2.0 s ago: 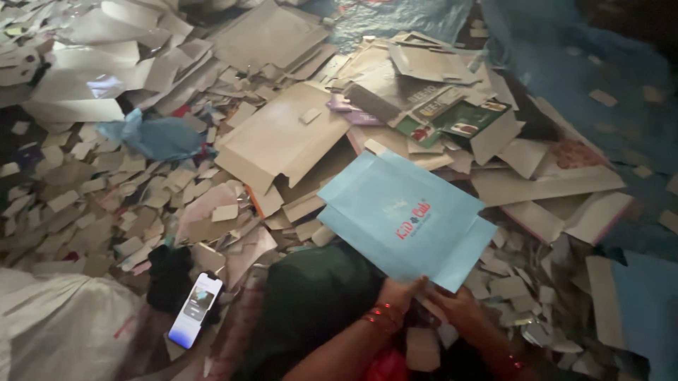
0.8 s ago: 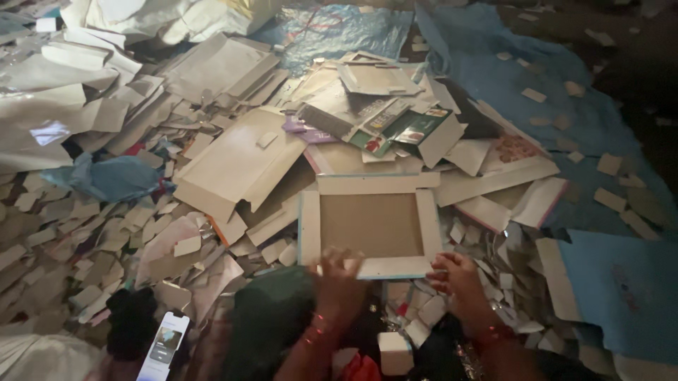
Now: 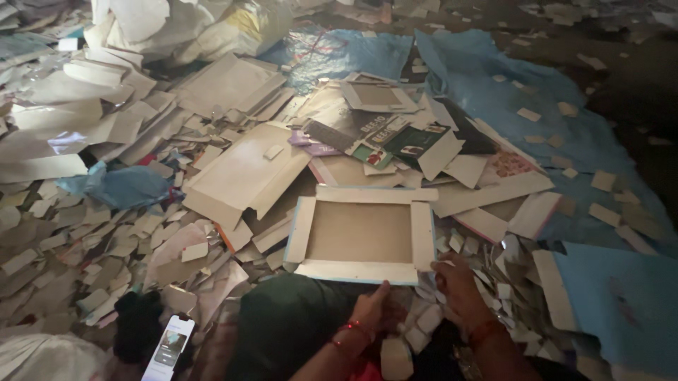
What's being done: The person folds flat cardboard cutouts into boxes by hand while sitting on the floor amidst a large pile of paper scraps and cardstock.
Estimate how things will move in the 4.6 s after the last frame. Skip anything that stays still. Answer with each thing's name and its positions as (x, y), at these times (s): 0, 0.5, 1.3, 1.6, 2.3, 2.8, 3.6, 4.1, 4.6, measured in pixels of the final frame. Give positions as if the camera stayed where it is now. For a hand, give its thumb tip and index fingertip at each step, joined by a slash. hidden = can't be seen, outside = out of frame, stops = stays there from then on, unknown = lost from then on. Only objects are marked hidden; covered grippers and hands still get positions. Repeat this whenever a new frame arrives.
light blue Kid Cub cardboard box: (360, 233) (344, 249) (344, 240) (341, 240) (335, 227) (376, 215) (421, 243) (422, 252) (433, 234)
left hand: (385, 283)/(393, 299) (351, 281)/(354, 277) (382, 282)/(387, 281) (386, 285)/(391, 292) (364, 267)/(368, 278) (366, 285)/(372, 285) (324, 259)/(346, 248) (336, 260)/(327, 244) (297, 243)/(302, 238)
right hand: (433, 264)/(436, 265) (433, 275)/(430, 240) (402, 288)/(400, 291) (390, 291)/(387, 296) (374, 330)/(380, 331) (470, 255)/(494, 233) (469, 278)/(473, 267) (498, 284)/(504, 279) (501, 263)/(507, 270)

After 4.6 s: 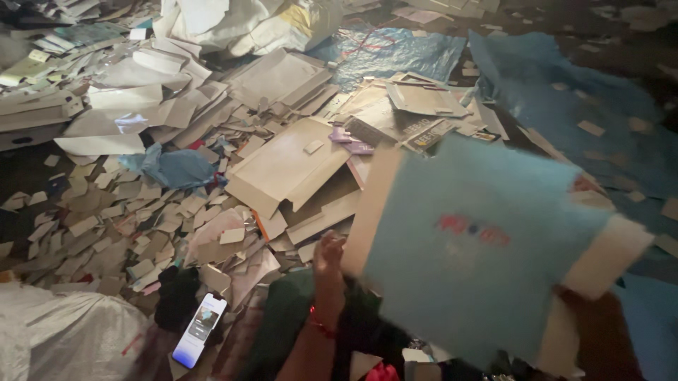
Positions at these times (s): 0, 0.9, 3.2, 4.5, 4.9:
light blue Kid Cub cardboard box: (477, 249) (534, 193) (560, 202) outside outside
left hand: (335, 241)/(340, 236) (375, 261)/(362, 247) (407, 286)/(410, 286) (413, 312)/(412, 295) (418, 315)/(416, 298)
right hand: (553, 291)/(559, 300) (559, 312)/(554, 287) (570, 307)/(587, 292) outside (644, 371)/(675, 367)

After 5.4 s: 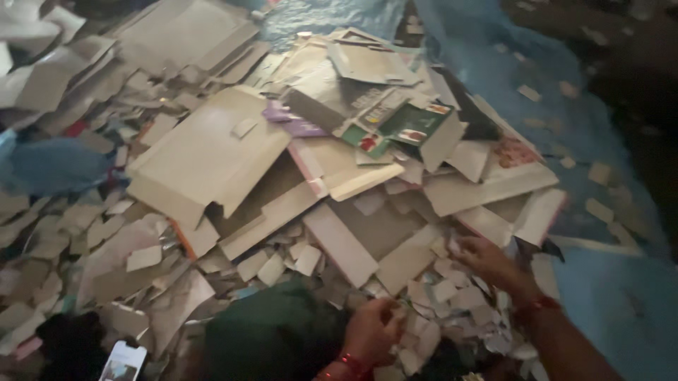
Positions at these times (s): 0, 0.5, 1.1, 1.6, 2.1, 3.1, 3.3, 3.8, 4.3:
blue and red box with baby picture: hidden hidden hidden hidden hidden (389, 223) (389, 225) (372, 249) (304, 192)
left hand: (401, 315)/(395, 305) (411, 320)/(405, 312) (416, 331)/(410, 319) unknown
right hand: (457, 256)/(458, 246) (440, 148)/(431, 148) (408, 203)/(415, 201) (420, 198)/(424, 195) (435, 179)/(437, 173) (418, 276)/(425, 259) (401, 284)/(407, 266) (402, 344)/(392, 332) (415, 302)/(416, 296)

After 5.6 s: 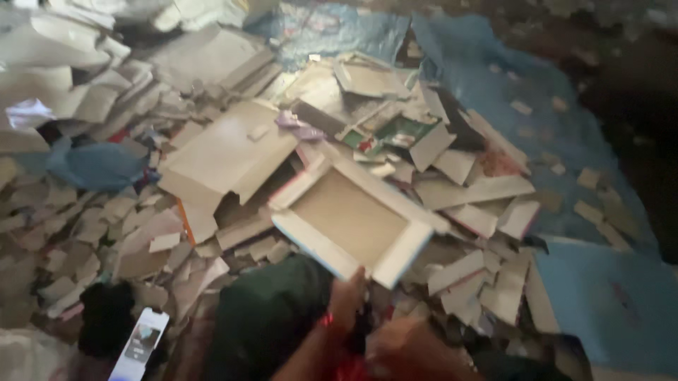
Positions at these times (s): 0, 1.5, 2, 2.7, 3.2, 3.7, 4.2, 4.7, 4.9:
blue and red box with baby picture: (352, 217) (364, 229) (347, 197) (361, 224) (347, 232) (339, 217) (355, 233) (415, 216) (407, 227)
left hand: (359, 270)/(365, 284) (382, 286)/(380, 286) (351, 271)/(346, 260) (389, 287)/(396, 306) (387, 286)/(391, 283) (371, 270)/(375, 280) (371, 290)/(382, 284) (408, 318)/(400, 292) (400, 307)/(381, 268)
right hand: (386, 358)/(376, 330) (375, 313)/(379, 300) (450, 296)/(452, 264) (420, 276)/(414, 270) (397, 295)/(394, 296) (391, 309)/(396, 285) (416, 265)/(415, 251) (397, 308)/(414, 261) (434, 298)/(439, 287)

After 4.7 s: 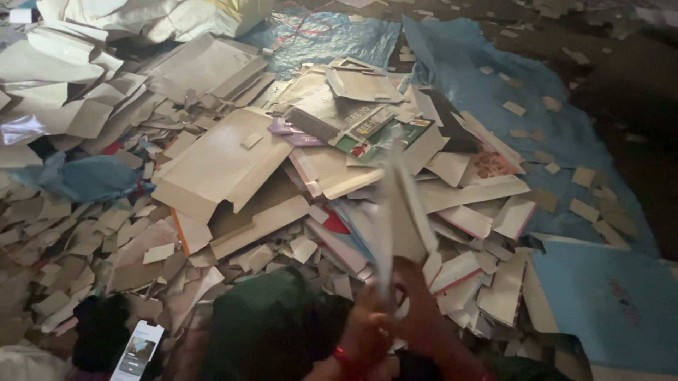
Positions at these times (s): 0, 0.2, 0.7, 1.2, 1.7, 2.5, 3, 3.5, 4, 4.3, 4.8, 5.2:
blue and red box with baby picture: (400, 217) (393, 228) (393, 266) (399, 272) (433, 211) (427, 220) (429, 219) (425, 216) (543, 160) (410, 235) (380, 244) (389, 243)
left hand: (396, 320)/(387, 294) (387, 310)/(367, 271) (325, 268)/(333, 261) (329, 268)/(334, 261) (282, 248)/(323, 239) (293, 252)/(320, 235) (317, 249)/(312, 251) (312, 252)/(311, 245) (313, 238)/(299, 229) (302, 240)/(310, 231) (287, 243)/(282, 229) (318, 238)/(297, 234)
right hand: (385, 311)/(400, 262) (422, 299)/(426, 287) (478, 269)/(474, 268) (483, 271)/(484, 271) (505, 254)/(510, 260) (510, 254)/(511, 256) (514, 252)/(520, 254) (509, 254)/(513, 254) (586, 265)/(589, 260) (451, 271)/(439, 255) (418, 296)/(409, 275) (413, 298)/(404, 278)

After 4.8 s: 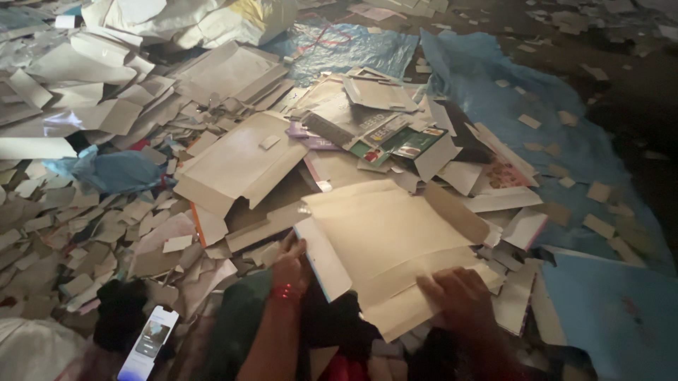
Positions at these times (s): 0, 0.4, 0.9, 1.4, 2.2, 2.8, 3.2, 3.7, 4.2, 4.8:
blue and red box with baby picture: (392, 246) (401, 246) (415, 242) (401, 234) (634, 322) (640, 313) (640, 310) (631, 320) stops
blue-edged box with brown inside: (413, 244) (413, 244) (413, 244) (413, 244) (413, 244) (413, 244) (413, 244) (413, 244) (400, 251) (398, 260)
left hand: (302, 242)/(298, 229) (332, 240)/(313, 235) (325, 253)/(327, 238) (316, 241)/(329, 230) (336, 261)/(340, 257) (343, 266)/(346, 261) (349, 274)/(352, 268) (363, 277)/(364, 271) (377, 276)/(373, 287) (389, 313)/(393, 316)
right hand: (428, 300)/(420, 277) (423, 300)/(415, 281) (446, 286)/(439, 271) (483, 276)/(476, 261) outside (525, 314)/(543, 279) (517, 317)/(540, 276) (482, 277)/(477, 250) (412, 312)/(415, 303) (393, 346)/(396, 337)

